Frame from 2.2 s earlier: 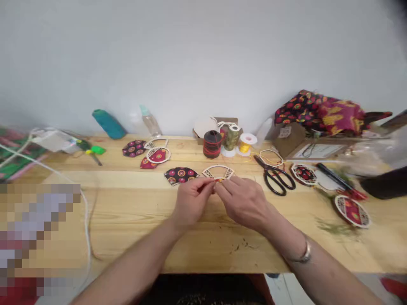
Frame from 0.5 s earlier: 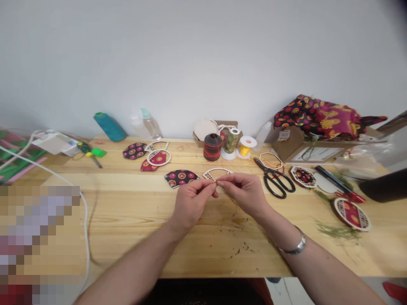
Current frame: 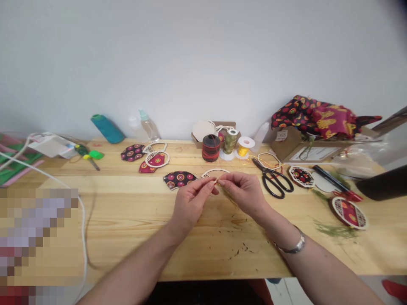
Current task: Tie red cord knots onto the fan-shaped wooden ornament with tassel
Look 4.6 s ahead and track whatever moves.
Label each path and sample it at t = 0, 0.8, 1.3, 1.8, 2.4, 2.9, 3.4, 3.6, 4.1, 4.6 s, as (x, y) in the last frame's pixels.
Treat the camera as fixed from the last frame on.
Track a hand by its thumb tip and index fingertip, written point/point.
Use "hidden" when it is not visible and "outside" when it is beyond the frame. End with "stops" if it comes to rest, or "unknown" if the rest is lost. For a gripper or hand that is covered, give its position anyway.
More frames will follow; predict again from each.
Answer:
red cord: (214, 184) (206, 208) (206, 208) (204, 208) (199, 207) (198, 210) (216, 187) (218, 185) (210, 186) (211, 187)
left hand: (213, 184)/(217, 179) (215, 183)/(215, 190) (217, 186)/(215, 190) (215, 182)/(212, 185) (211, 181)/(211, 184) (211, 182)/(212, 185) (219, 192)/(225, 193) (219, 191)/(223, 193) (211, 181)/(213, 185) (212, 183)/(213, 184)
right hand: (219, 180)/(216, 184) (218, 182)/(215, 185) (217, 183)/(215, 187) (215, 184)/(212, 181) (215, 188)/(212, 192) (216, 190)/(212, 191) (223, 185)/(219, 190) (222, 182)/(220, 187) (218, 189)/(213, 193) (219, 191)/(212, 194)

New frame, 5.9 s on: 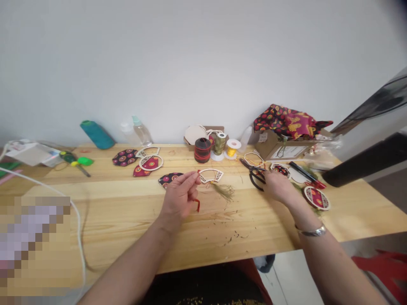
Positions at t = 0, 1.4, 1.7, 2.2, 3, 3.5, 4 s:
red cord: (198, 202) (202, 221) (201, 227) (193, 225) (189, 201) (193, 191) (199, 194)
black scissors: (256, 174) (223, 203) (215, 200) (227, 199) (265, 176) stops
left hand: (200, 175)/(199, 176) (197, 193)/(195, 187) (194, 199)/(190, 193) (181, 195)/(173, 189) (192, 168)/(192, 173) (196, 162)/(197, 166) (212, 181)/(211, 185)
right hand: (269, 182)/(265, 180) (227, 216)/(229, 201) (217, 211)/(221, 200) (231, 205)/(235, 200) (222, 177)/(214, 174) (194, 188)/(189, 188) (207, 169)/(206, 174)

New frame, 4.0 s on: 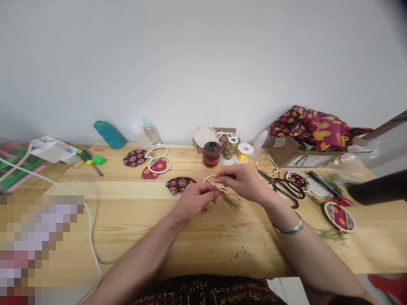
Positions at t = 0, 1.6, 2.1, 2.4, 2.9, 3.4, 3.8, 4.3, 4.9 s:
red cord: (206, 205) (211, 190) (210, 189) (208, 211) (207, 210) (207, 208) (208, 185) stops
left hand: (221, 193)/(220, 196) (214, 184)/(212, 189) (214, 184)/(211, 190) (213, 183)/(212, 186) (212, 183)/(212, 186) (207, 178)/(205, 181) (210, 181)/(207, 189) (212, 181)/(214, 188) (209, 181)/(207, 186)

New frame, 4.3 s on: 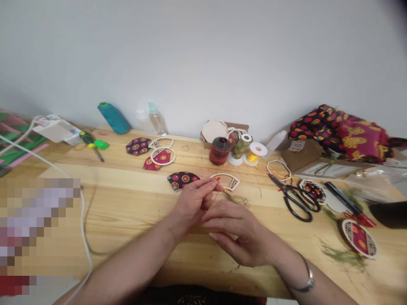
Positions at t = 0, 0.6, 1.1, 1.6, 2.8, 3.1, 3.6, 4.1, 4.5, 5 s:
red cord: (216, 181) (214, 181) (209, 208) (211, 211) (224, 192) (224, 193) (209, 208) (209, 209) (211, 209) (222, 190)
left hand: (220, 180)/(220, 188) (216, 179)/(213, 184) (218, 181)/(217, 182) (220, 186)/(224, 185) (223, 197)/(233, 190) (223, 194)/(231, 189) (222, 184)/(222, 186) (221, 184)/(222, 185) (219, 186)/(222, 186) (219, 189)/(224, 186)
right hand: (214, 235)/(202, 231) (213, 227)/(202, 227) (224, 199)/(225, 194) (231, 191)/(232, 194) (226, 194)/(225, 189) (227, 195)/(224, 189) (236, 184)/(231, 181) (222, 192)/(222, 193) (226, 193)/(223, 196) (226, 197)/(229, 207)

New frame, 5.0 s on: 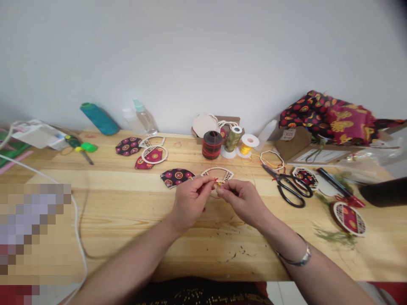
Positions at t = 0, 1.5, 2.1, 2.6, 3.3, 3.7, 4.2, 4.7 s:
red cord: (214, 184) (218, 184) (216, 187) (201, 195) (201, 196) (200, 197) (202, 195) (211, 179)
left hand: (211, 183)/(217, 180) (216, 189)/(222, 186) (216, 188)/(220, 188) (210, 176)/(210, 183) (208, 174)/(210, 182) (208, 175)/(210, 183) (209, 175)/(212, 182) (210, 178)/(212, 175)
right hand: (218, 190)/(222, 200) (219, 189)/(216, 182) (221, 192)/(212, 195) (204, 229)/(196, 232) (202, 238)/(193, 249) (203, 243)/(195, 259) (199, 247)/(195, 258) (215, 188)/(219, 184)

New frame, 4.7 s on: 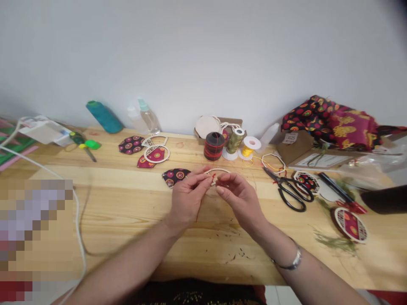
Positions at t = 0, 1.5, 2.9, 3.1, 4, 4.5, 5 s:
red cord: (212, 180) (215, 184) (245, 178) (250, 179) (208, 195) (217, 200) (227, 204)
left hand: (212, 178)/(214, 176) (214, 183)/(217, 185) (228, 197)/(232, 202) (223, 191)/(227, 190) (215, 177)/(218, 177) (225, 180)/(229, 185) (227, 184)/(229, 185)
right hand: (217, 188)/(221, 184) (221, 203)/(212, 198) (267, 157)/(265, 162) (280, 158)/(278, 165) (215, 183)/(214, 182) (221, 173)/(217, 182) (224, 176)/(223, 178)

